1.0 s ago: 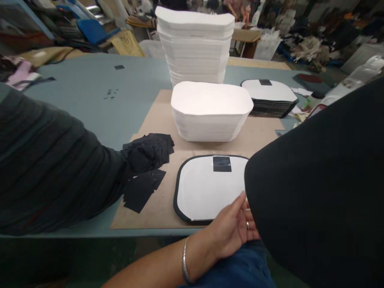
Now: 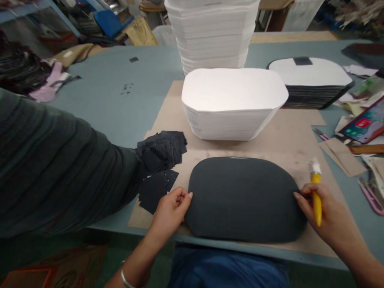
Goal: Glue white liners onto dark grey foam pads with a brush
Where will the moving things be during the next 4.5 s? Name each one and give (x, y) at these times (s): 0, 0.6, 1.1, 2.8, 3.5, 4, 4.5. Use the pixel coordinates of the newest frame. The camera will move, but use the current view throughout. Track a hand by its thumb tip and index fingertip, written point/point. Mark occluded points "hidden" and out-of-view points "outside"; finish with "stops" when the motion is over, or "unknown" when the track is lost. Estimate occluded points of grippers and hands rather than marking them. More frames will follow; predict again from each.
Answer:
yellow-handled glue brush: (316, 194) (318, 194) (315, 189) outside (197, 34) (232, 29) hidden
dark grey oval foam pad: (245, 199) (245, 199) (243, 197) (236, 170) stops
left hand: (194, 194)/(188, 204) (193, 194)/(188, 203) (195, 192)/(187, 202) (241, 136)/(243, 116) (247, 126)/(239, 110) (247, 127)/(240, 112) (245, 127)/(242, 113)
right hand: (296, 198)/(303, 195) (294, 195)/(303, 194) (293, 192)/(302, 192) outside/(305, 6) (182, 26)/(191, 36) (223, 43)/(223, 42) unknown

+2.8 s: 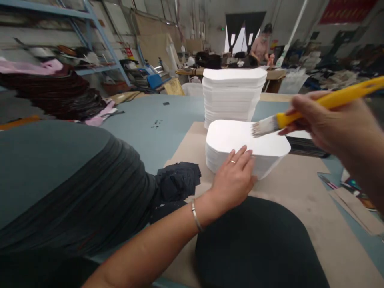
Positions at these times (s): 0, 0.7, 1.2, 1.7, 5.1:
yellow-handled glue brush: (318, 104) (222, 103) (245, 102) hidden hidden
left hand: (256, 177)/(256, 161) (259, 169)/(252, 155) stops
right hand: (294, 101)/(292, 109) (213, 99)/(218, 104) (239, 109)/(239, 108) unknown

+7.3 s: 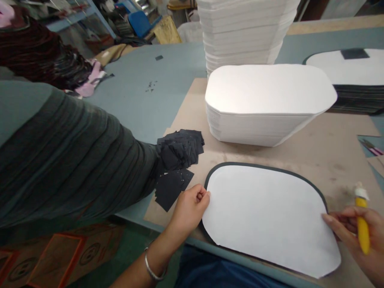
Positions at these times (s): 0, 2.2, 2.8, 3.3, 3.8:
yellow-handled glue brush: hidden (305, 179) (289, 197) (269, 217) (305, 215)
small black rectangular patch: hidden hidden (164, 191) (208, 205) (262, 210)
left hand: (210, 193)/(206, 202) (244, 209)/(245, 195) (164, 194)/(168, 195) (198, 211)/(203, 213) (256, 204)/(247, 212)

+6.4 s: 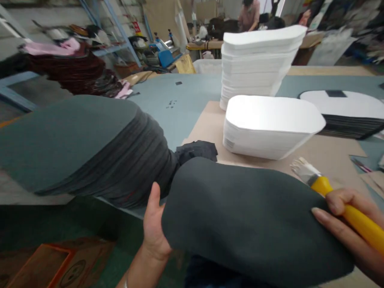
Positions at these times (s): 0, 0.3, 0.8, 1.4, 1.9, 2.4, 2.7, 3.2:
yellow-handled glue brush: hidden outside (357, 225) (361, 226) (363, 237) outside (252, 94) (253, 68)
dark grey oval foam pad: (252, 222) (290, 220) (278, 213) (280, 213) (282, 211) (280, 191) stops
left hand: (166, 185)/(197, 192) (227, 200)/(226, 200) (227, 196)/(218, 203) (226, 199)/(216, 206) (226, 198)/(219, 187) (277, 164)/(276, 148) (289, 145)/(283, 133) (288, 144)/(280, 134)

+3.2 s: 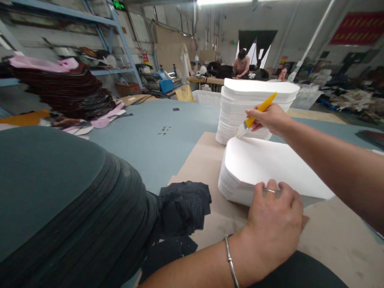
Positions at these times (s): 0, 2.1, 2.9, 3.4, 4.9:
yellow-handled glue brush: (256, 115) outside outside outside hidden
white liner sheet: (276, 166) (276, 166) (275, 163) (274, 162) outside
left hand: (309, 216)/(294, 196) (267, 166)/(266, 169) unknown
right hand: (244, 113)/(248, 117) (365, 142)/(368, 148) outside outside outside

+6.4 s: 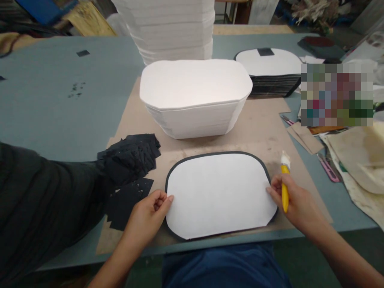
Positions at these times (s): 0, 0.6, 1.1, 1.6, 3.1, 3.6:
yellow-handled glue brush: (285, 182) (286, 180) (289, 181) (285, 181) (241, 151) hidden
left hand: (175, 196)/(169, 205) (175, 197)/(169, 204) (175, 197)/(171, 205) (193, 188)/(186, 180) (210, 197)/(211, 184) (122, 223)/(125, 219)
right hand: (268, 187)/(273, 186) (270, 191)/(277, 186) (270, 192)/(279, 183) (266, 190)/(274, 186) (224, 151)/(231, 157) unknown

